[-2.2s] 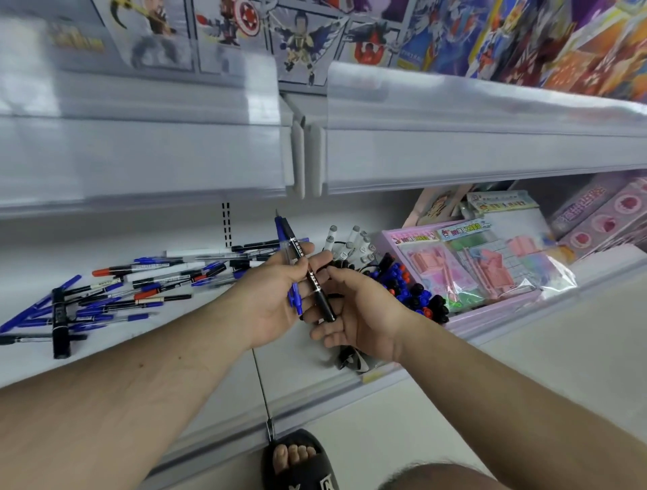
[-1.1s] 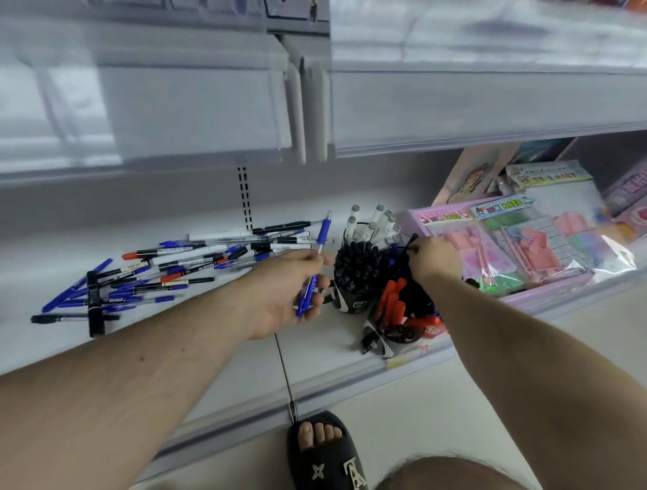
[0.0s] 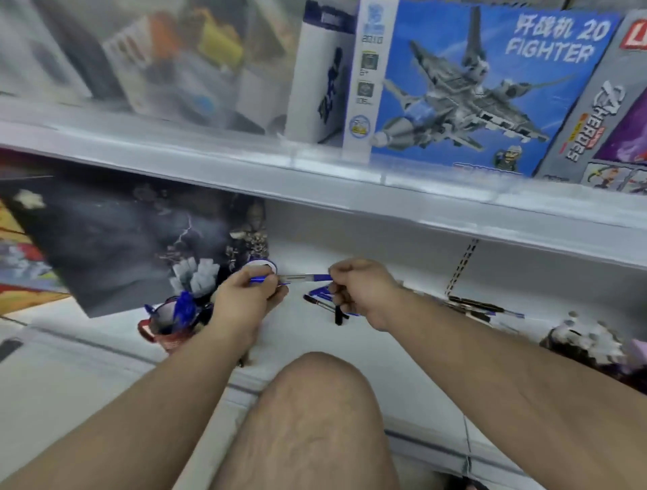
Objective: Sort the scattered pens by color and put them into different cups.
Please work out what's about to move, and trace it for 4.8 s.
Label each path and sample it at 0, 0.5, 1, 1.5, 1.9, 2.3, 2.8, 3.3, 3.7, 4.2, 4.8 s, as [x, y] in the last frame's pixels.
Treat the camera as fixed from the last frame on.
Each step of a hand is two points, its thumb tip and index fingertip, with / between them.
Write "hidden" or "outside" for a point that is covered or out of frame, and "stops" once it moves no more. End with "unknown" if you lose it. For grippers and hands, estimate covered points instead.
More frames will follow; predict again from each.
blue click pen: [291, 278] [143, 310] [159, 310] [155, 315] stops
thick black marker: [339, 313] [339, 313] [339, 313] [339, 313] [339, 313] [339, 313] [339, 313] [339, 313] [339, 313] [354, 337] [358, 358]
bunch of blue and black pens: [321, 297] [321, 297] [321, 297] [321, 297] [321, 297] [321, 297] [321, 297] [341, 303] [341, 303] [347, 326] [351, 346]
slim black twin-tip marker: hidden hidden hidden hidden hidden [319, 304] [319, 304] [319, 304] [319, 304] [322, 318] [331, 337]
left hand: [272, 278]/[272, 273] [127, 304]/[120, 303] [161, 320]/[171, 308] [266, 299]/[266, 278] [313, 303]/[319, 288] [306, 315]/[312, 304] [294, 330]/[299, 321] [297, 335]/[302, 325] [298, 329]/[302, 320] [307, 339]/[313, 331] [320, 346]/[323, 341]
right hand: [333, 273]/[330, 274] [258, 284]/[259, 293] [263, 301]/[263, 307] [318, 312]/[320, 321] [343, 315]/[359, 316] [315, 311]/[346, 283] [329, 326]/[332, 287] [326, 324]/[320, 271] [324, 319]/[329, 278] [338, 333]/[352, 320] [354, 357]/[355, 348]

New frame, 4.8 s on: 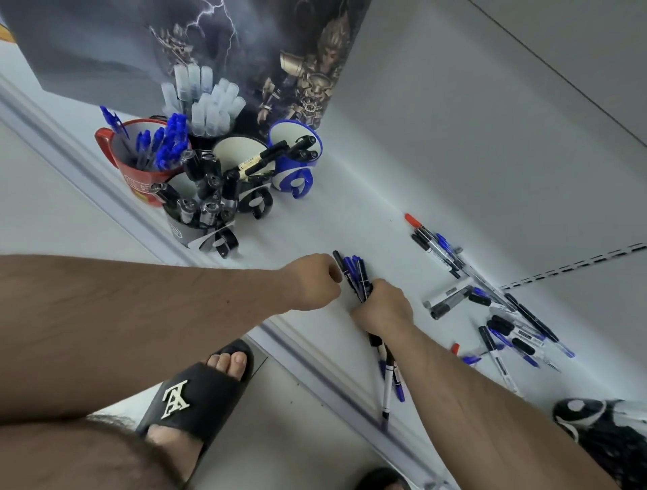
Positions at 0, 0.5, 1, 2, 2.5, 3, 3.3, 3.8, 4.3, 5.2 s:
thick black marker: [371, 318] [456, 250] [492, 308] hidden hidden hidden hidden outside outside outside
bunch of blue and black pens: [364, 293] [441, 255] [445, 291] hidden hidden outside outside outside outside outside
slim black twin-tip marker: [350, 277] hidden hidden outside outside [507, 376] [547, 391] outside outside outside
white marker with black cap: [387, 389] [380, 373] stops
red marker: [435, 373] [445, 386] [445, 386] [445, 386] [445, 386] [445, 386] [445, 386] hidden hidden hidden
left hand: [334, 285]/[340, 279] [371, 277]/[359, 271] [415, 311]/[381, 315] outside/[573, 435] [584, 462]/outside [509, 353]/[514, 380] [541, 376]/[541, 386] outside outside outside
right hand: [363, 309]/[368, 298] [423, 247]/[429, 248] [424, 268]/[425, 274] [508, 486]/[502, 459] outside [572, 452]/[511, 395] outside/[610, 472] outside outside outside

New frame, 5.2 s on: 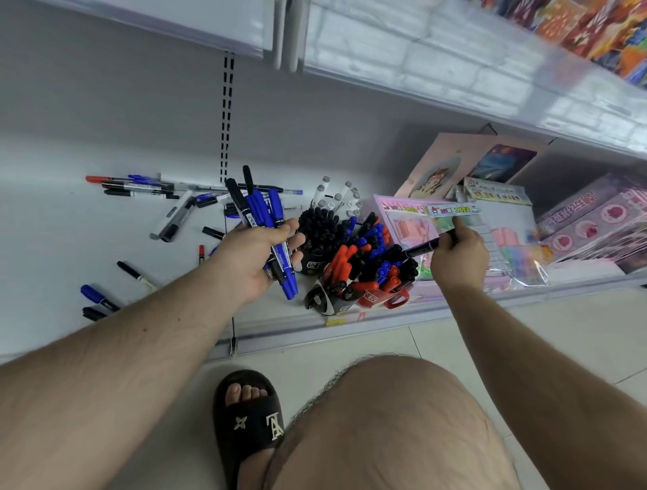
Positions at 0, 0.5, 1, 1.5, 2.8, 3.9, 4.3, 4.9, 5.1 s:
thick black marker: [427, 247] [418, 253] [415, 246] [398, 254] [389, 251] hidden hidden hidden hidden
bunch of blue and black pens: [266, 234] [260, 232] [262, 233] [262, 237] [259, 240] [250, 235] [241, 256] [211, 273] [212, 261]
pair of blue markers: hidden hidden hidden hidden hidden hidden [249, 269] [236, 285] [251, 270]
slim black twin-tip marker: [252, 224] [246, 221] [248, 223] [248, 224] [245, 228] [232, 222] [222, 243] [200, 263] [199, 251]
left hand: [290, 231]/[296, 223] [284, 228]/[291, 222] [285, 232]/[291, 223] [284, 233]/[291, 226] [282, 240]/[288, 233] [275, 234]/[287, 226] [270, 260]/[293, 240] [251, 269]/[280, 268] [252, 255]/[281, 256]
right hand: [452, 236]/[456, 218] [438, 241]/[441, 222] [432, 234]/[437, 216] [411, 242]/[415, 221] [398, 254]/[389, 243] [360, 259]/[369, 236] [230, 213]/[258, 232] [242, 224]/[239, 201] [276, 214]/[272, 199]

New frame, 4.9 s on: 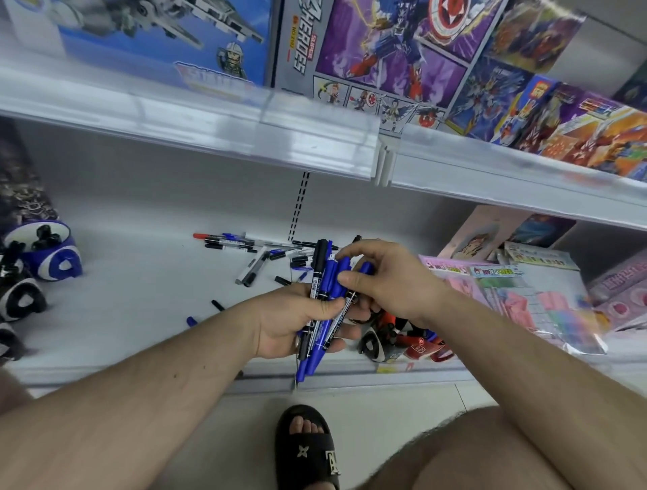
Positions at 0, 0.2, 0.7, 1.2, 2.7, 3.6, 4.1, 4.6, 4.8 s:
bunch of blue and black pens: [319, 305] [320, 297] [326, 288] [333, 276] [338, 276] [342, 275] [347, 272] [339, 280] [341, 282]
pair of blue markers: [334, 315] [343, 305] [400, 269] [431, 275] hidden hidden hidden hidden hidden
slim blue marker: hidden hidden hidden hidden [413, 248] [412, 281] [404, 276] [444, 268] [462, 265]
slim black twin-tip marker: [313, 298] [312, 290] [319, 279] [322, 268] [321, 282] [327, 277] [339, 277] [439, 271] [455, 268]
left hand: [349, 303]/[364, 305] [348, 294]/[364, 297] [348, 280]/[354, 281] [346, 264]/[354, 264] [352, 279]/[370, 287] [356, 273]/[373, 279] [350, 277]/[351, 279] [354, 272]/[362, 275] [353, 275]/[364, 271]
right hand: [338, 273]/[335, 258] [360, 268]/[358, 257] [433, 245]/[431, 239] [454, 263]/[450, 258] [439, 212]/[432, 215] [386, 236]/[387, 238] [359, 230]/[364, 230] [463, 228]/[465, 240] [480, 241]/[477, 257]

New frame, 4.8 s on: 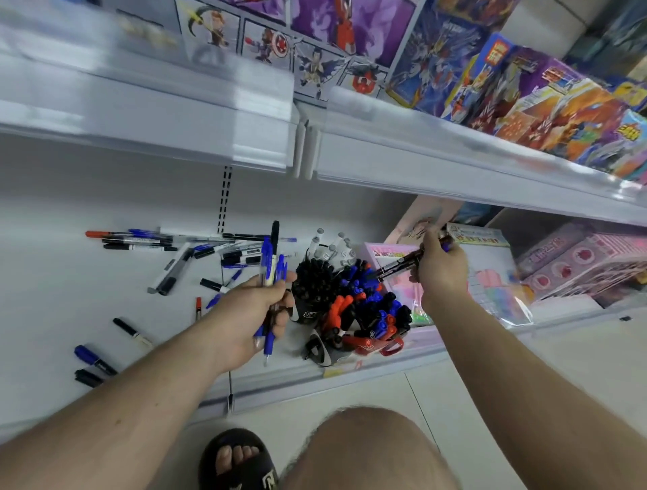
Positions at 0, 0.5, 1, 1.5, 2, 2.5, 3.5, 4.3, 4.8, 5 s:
bunch of blue and black pens: [271, 293] [269, 292] [266, 295] [280, 298] [265, 287] [77, 294] outside outside outside outside
slim blue marker: [409, 261] [383, 262] hidden hidden hidden hidden hidden hidden hidden hidden
slim black twin-tip marker: [402, 265] [379, 264] hidden hidden hidden hidden hidden hidden hidden hidden
cream and black pen: [273, 268] [273, 266] [269, 269] [285, 278] [255, 280] [23, 305] hidden outside outside outside
left hand: [286, 284]/[300, 277] [285, 282]/[296, 274] [283, 284]/[299, 273] [298, 297]/[309, 291] [263, 300]/[270, 313] [59, 323]/[41, 353] unknown
right hand: [428, 233]/[425, 252] [393, 246]/[398, 244] [342, 271]/[364, 265] [288, 258]/[288, 269] [293, 252]/[278, 235] [19, 276]/[29, 287] outside outside outside outside

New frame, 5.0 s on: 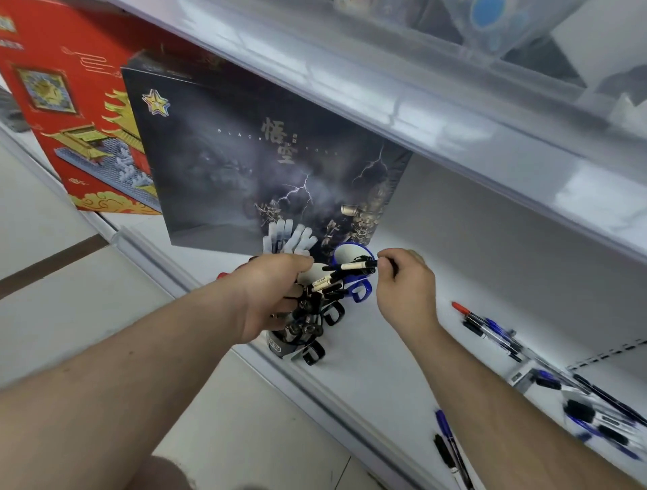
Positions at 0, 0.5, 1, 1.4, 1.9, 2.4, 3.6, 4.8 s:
cream and black pen: [354, 266] [342, 273] [331, 279] stops
blue twin-tip marker: [453, 445] [453, 445] [453, 445] [457, 456] [499, 433] [449, 430] [438, 415] hidden
white marker with black cap: [450, 463] [450, 463] [450, 463] outside [496, 466] [468, 428] [454, 411] hidden
cream and black pen: [488, 444] [488, 444] [488, 444] [488, 444] [488, 444] [488, 444] [474, 440] hidden
red marker: [541, 461] [541, 461] [541, 461] [541, 461] [541, 461] [541, 461] outside hidden
white whiteboard pen with black cap: [580, 460] [580, 460] [580, 460] [580, 460] [580, 460] [572, 450] [474, 423] hidden
left hand: [311, 262]/[308, 278] [363, 289]/[363, 299] [553, 415]/[539, 407] [557, 446]/[540, 435] [540, 429]/[528, 449] [486, 422]/[475, 434] [475, 407]/[465, 418] unknown
right hand: [386, 263]/[376, 265] [340, 275]/[340, 277] [471, 456]/[485, 442] [464, 466]/[464, 465] [494, 446]/[476, 438] [591, 470]/[620, 483] [458, 428]/[485, 413] unknown

